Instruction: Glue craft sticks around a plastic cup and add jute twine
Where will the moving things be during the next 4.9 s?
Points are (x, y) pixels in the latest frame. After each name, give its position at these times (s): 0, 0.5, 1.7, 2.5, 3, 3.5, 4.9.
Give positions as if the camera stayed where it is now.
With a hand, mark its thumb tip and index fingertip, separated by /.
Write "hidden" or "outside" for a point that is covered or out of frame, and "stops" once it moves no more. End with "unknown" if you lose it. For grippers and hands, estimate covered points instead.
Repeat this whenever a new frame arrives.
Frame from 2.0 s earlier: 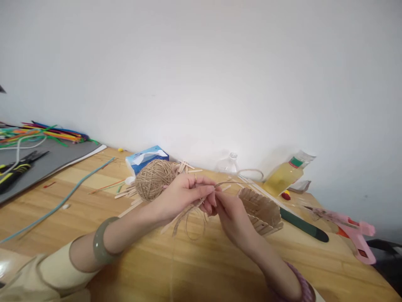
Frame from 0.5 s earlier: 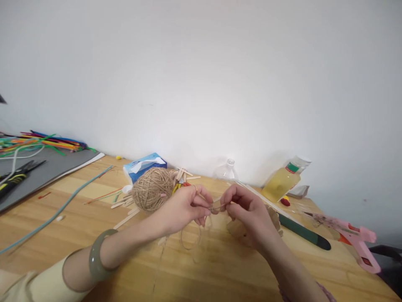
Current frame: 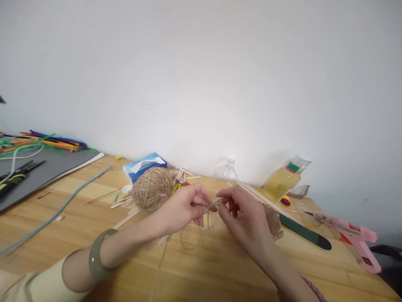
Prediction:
length of jute twine: (210, 209) (212, 211) (212, 212) (213, 210) (214, 209) (211, 201) (209, 201)
left hand: (213, 210)/(208, 204) (214, 214)/(212, 205) (213, 213)/(206, 208) (212, 210)/(209, 206) (215, 214)/(220, 205) (215, 205)/(218, 207) (210, 203)/(215, 203)
right hand: (222, 204)/(215, 202) (220, 206)/(217, 200) (216, 211)/(208, 216) (218, 205)/(223, 213) (253, 179)/(261, 191) (233, 182)/(220, 183) (223, 197)/(212, 186)

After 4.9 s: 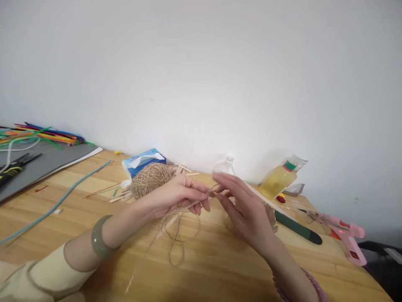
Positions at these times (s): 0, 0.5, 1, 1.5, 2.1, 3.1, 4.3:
left hand: (208, 198)/(214, 198) (211, 200)/(206, 198) (206, 201)/(207, 203) (206, 203)/(204, 203) (209, 202)/(206, 201) (214, 201)/(213, 197) (210, 194)/(208, 203)
right hand: (222, 192)/(211, 182) (226, 194)/(223, 197) (225, 199)/(219, 201) (223, 199)/(215, 199) (224, 196)/(220, 201) (263, 168)/(271, 185) (221, 192)/(216, 183)

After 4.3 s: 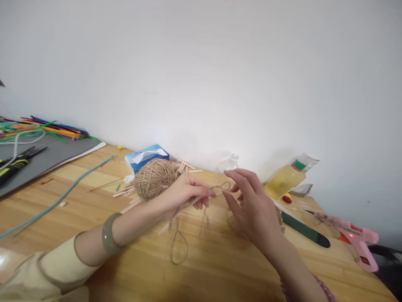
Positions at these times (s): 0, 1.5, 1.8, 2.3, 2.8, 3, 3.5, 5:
length of jute twine: (210, 192) (213, 203) (218, 202) (218, 197) (219, 206) (214, 204) (200, 191) (209, 213)
left hand: (215, 193)/(213, 202) (212, 202)/(213, 198) (217, 201)/(214, 195) (220, 204)/(221, 193) (219, 211)/(228, 201) (218, 206)/(223, 204) (212, 180)/(217, 183) (214, 214)/(217, 226)
right hand: (227, 191)/(222, 181) (219, 207)/(227, 209) (223, 198)/(222, 203) (252, 175)/(255, 185) (277, 170)/(288, 181) (264, 167)/(262, 171) (212, 191)/(211, 179) (223, 207)/(221, 212)

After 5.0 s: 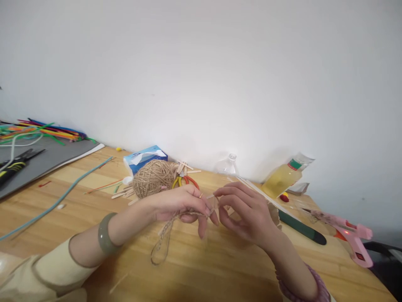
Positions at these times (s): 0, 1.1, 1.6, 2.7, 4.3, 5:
length of jute twine: (207, 212) (207, 195) (214, 204) (214, 201) (212, 207) (196, 195)
left hand: (212, 213)/(215, 225) (210, 186)/(200, 202) (215, 196)/(208, 210) (215, 199)/(216, 194) (217, 210)/(225, 209) (209, 181)/(212, 186)
right hand: (221, 205)/(219, 211) (229, 189)/(226, 197) (248, 197)/(251, 215) (218, 203)/(216, 209) (265, 167)/(258, 171) (198, 223)/(193, 231)

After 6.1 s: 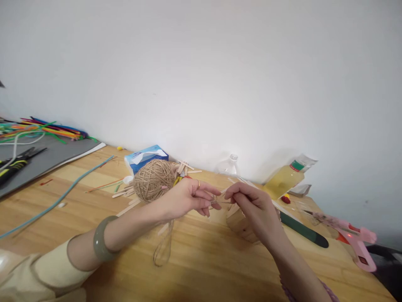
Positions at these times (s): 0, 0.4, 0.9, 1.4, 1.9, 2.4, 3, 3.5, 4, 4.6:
length of jute twine: (213, 201) (211, 202) (211, 196) (213, 194) (214, 194) (200, 198) (198, 186) (210, 198) (207, 196) (214, 204)
left hand: (216, 207)/(223, 196) (214, 204)/(216, 190) (214, 195)/(215, 190) (215, 196)/(214, 191) (212, 198)/(218, 196) (213, 188)/(212, 195) (204, 176)/(208, 177) (210, 196)/(210, 193) (207, 191)/(207, 190) (212, 200)/(213, 198)
right hand: (235, 193)/(227, 200) (220, 201)/(208, 192) (235, 185)/(237, 193) (262, 173)/(273, 179) (263, 175)/(274, 178) (202, 203)/(200, 208) (206, 229)/(206, 235) (228, 202)/(218, 205) (230, 206)/(221, 217) (215, 204)/(213, 213)

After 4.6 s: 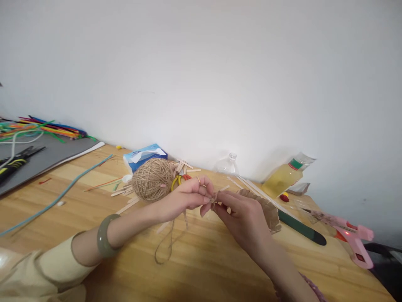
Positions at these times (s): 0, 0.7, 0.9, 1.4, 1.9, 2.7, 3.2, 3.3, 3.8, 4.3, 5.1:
length of jute twine: (212, 201) (211, 194) (212, 193) (216, 194) (206, 185) (189, 195) (204, 199) (203, 199) (208, 196) (210, 195) (217, 196)
left hand: (210, 198)/(211, 195) (213, 192)/(206, 189) (211, 192)/(204, 187) (217, 200)/(213, 205) (208, 180)/(208, 188) (200, 170)/(201, 176) (208, 192)/(200, 201) (210, 189)/(202, 198) (213, 189)/(208, 188) (212, 186)/(210, 185) (216, 197)/(217, 193)
right hand: (213, 201)/(211, 210) (271, 169)/(281, 181) (276, 167)/(287, 181) (257, 169)/(253, 162) (220, 183)/(208, 183) (206, 216)/(201, 223) (214, 201)/(208, 201) (214, 202)/(209, 203) (210, 199)/(204, 196) (219, 187)/(221, 197) (254, 173)/(266, 182)

